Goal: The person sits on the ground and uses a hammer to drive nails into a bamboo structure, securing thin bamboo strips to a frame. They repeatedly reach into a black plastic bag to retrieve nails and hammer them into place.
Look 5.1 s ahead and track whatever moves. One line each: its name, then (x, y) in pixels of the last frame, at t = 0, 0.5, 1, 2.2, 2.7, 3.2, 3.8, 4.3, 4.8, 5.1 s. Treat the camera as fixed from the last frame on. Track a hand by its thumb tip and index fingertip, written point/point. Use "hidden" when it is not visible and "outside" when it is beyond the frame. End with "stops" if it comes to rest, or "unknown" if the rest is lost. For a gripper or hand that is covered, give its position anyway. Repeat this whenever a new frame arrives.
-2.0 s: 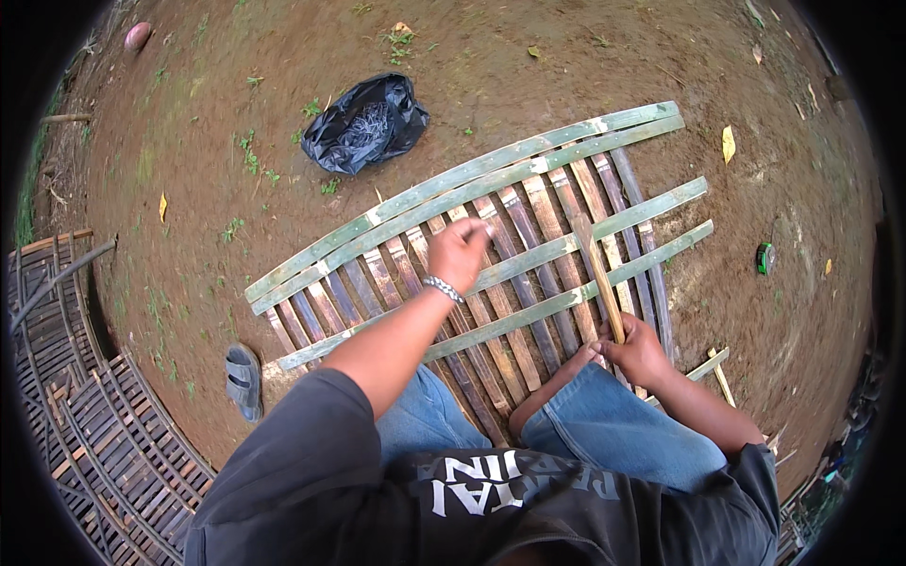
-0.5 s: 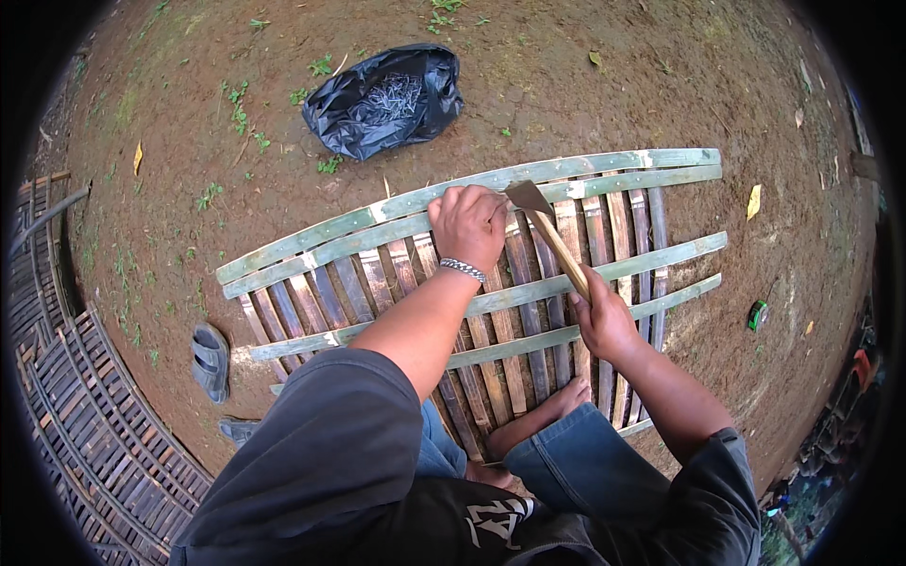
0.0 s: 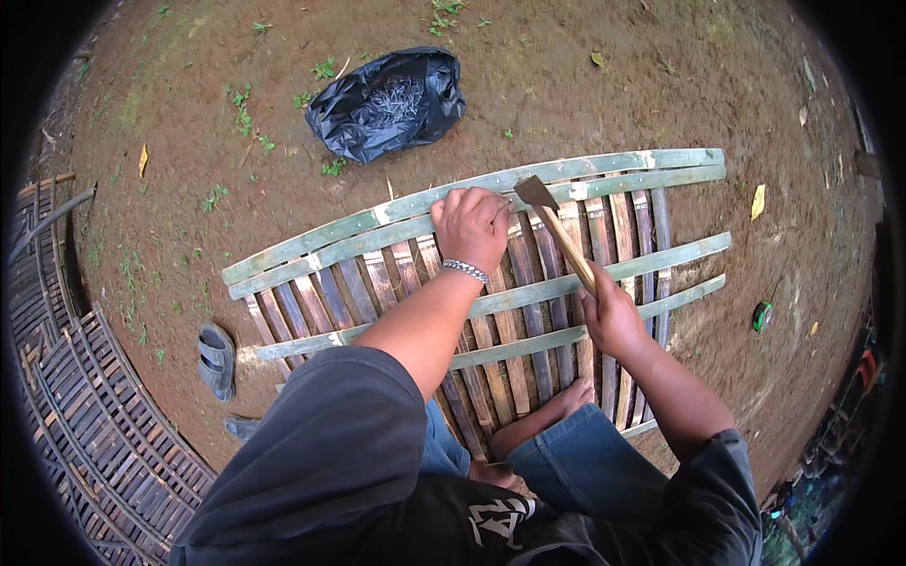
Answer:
hatchet with wooden handle: (551, 222) (560, 222) (558, 219) (544, 228) (599, 214) (545, 233) (582, 208) (618, 252) (649, 251) (681, 345)
left hand: (506, 207)/(503, 207) (505, 207)/(504, 208) (505, 208)/(505, 208) (476, 161)/(466, 128) (473, 160)/(464, 129) (476, 159)/(468, 127) (474, 159)/(466, 129) (474, 159)/(467, 129) (465, 157)/(461, 133) (392, 94)/(389, 86)
right hand: (585, 295)/(590, 263) (586, 295)/(591, 260) (588, 293)/(592, 259) (585, 297)/(587, 265) (595, 282)/(602, 246) (587, 293)/(586, 263) (589, 286)/(591, 258) (587, 290)/(591, 262) (659, 330)/(669, 309) (655, 400)/(660, 397)

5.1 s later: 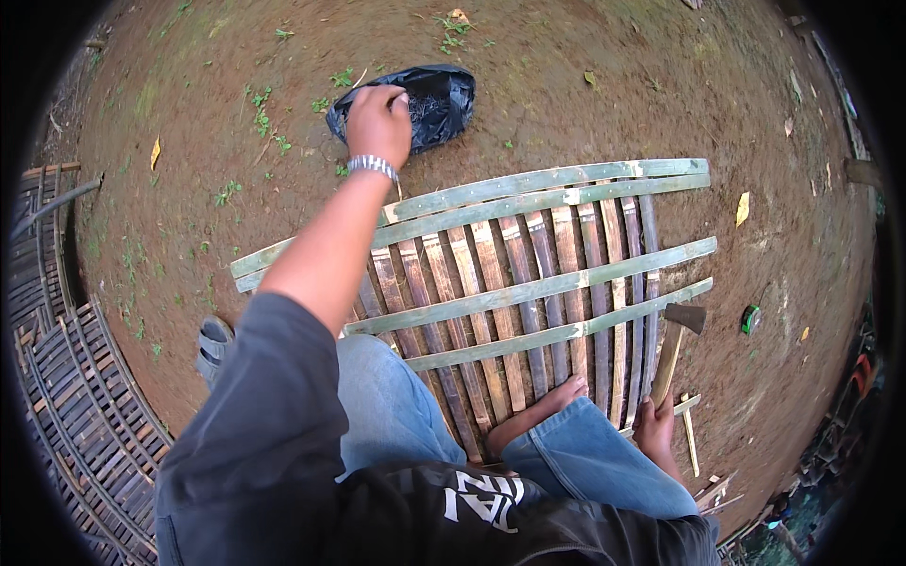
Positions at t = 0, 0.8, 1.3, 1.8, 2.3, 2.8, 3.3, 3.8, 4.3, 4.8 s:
hatchet with wooden handle: (671, 344) (637, 334) (630, 335) (620, 338) (539, 248) (521, 237) (537, 231) (557, 216) (540, 246) (571, 249)
small metal nail: hidden (419, 143) (468, 209) (473, 212) (476, 214) (477, 213) (478, 214) (480, 210) hidden hidden
left hand: (404, 104)/(401, 96) (433, 147)/(433, 146) (470, 213)/(469, 209) (473, 215)/(469, 212) (475, 217)/(469, 217) (473, 219)/(468, 219) (476, 220)/(471, 220) (461, 216)/(466, 206) (454, 179)/(447, 153) (448, 196)/(445, 170)
right hand: (648, 398)/(653, 395) (630, 396)/(636, 389) (623, 400)/(629, 387) (618, 404)/(625, 391) (571, 322)/(575, 293) (561, 293)/(559, 263) (567, 291)/(566, 262) (583, 282)/(585, 253) (577, 299)/(574, 269) (610, 297)/(606, 270)

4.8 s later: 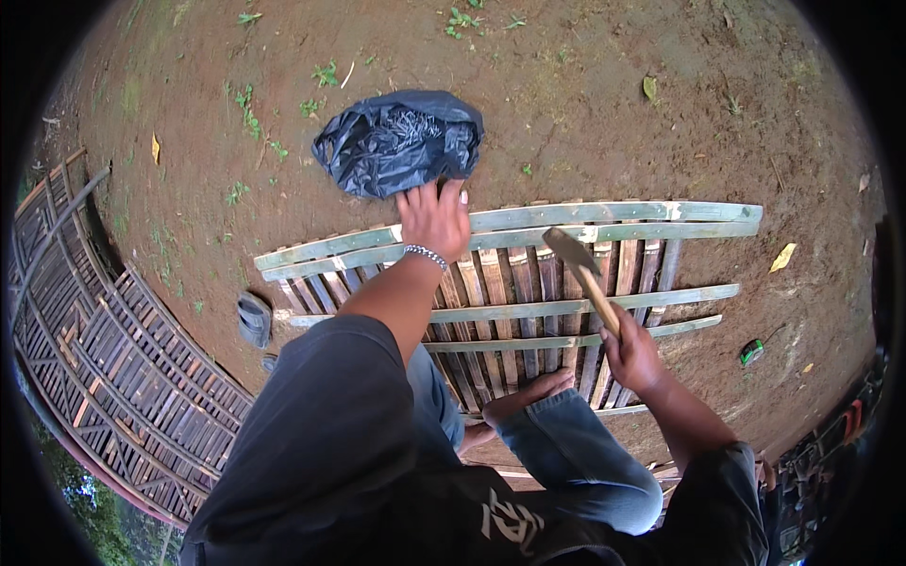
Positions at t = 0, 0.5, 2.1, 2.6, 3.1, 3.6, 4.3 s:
hatchet with wooden handle: (580, 272) (550, 302) (556, 268) (545, 240) (649, 297) (615, 483) (695, 526)
left hand: (461, 200)/(459, 170) (464, 196)/(465, 165) (474, 188)/(471, 158) (472, 187)/(470, 158) (467, 181)/(466, 154) (385, 360)/(375, 344) (299, 473)/(323, 472)
right hand: (603, 333)/(608, 304) (574, 339)/(575, 314) (561, 304)/(563, 285) (571, 295)/(573, 275) (643, 356)/(652, 338) (596, 525)/(603, 521) outside/(673, 557)

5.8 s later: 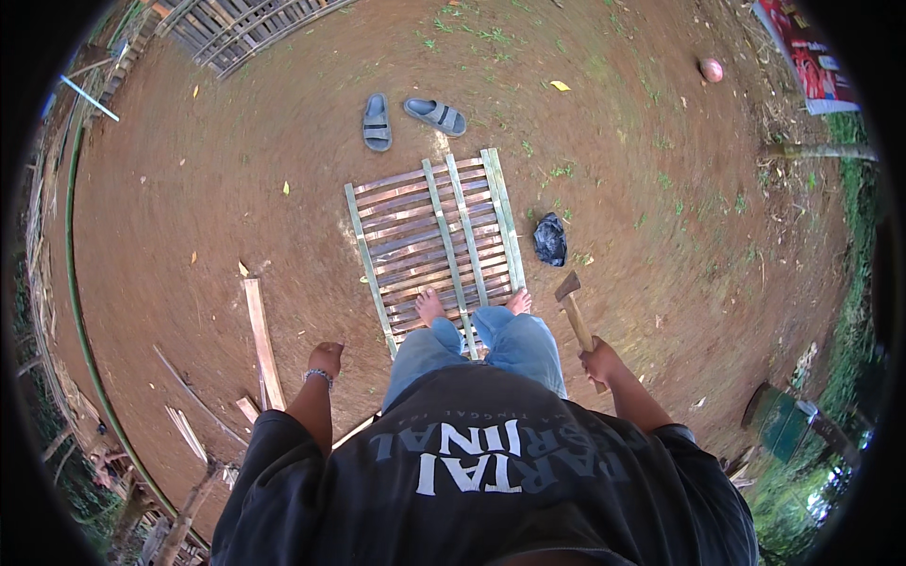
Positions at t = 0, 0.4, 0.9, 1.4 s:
hatchet with wooden handle: (573, 307) (579, 315) (612, 304) (585, 332)
left hand: (344, 344)/(337, 347) (382, 347)/(377, 351) (426, 313)/(429, 316) (393, 324)/(392, 337)
right hand: (580, 355)/(584, 352) (595, 355)/(598, 351) (616, 347)/(617, 340) (599, 371)/(602, 365)

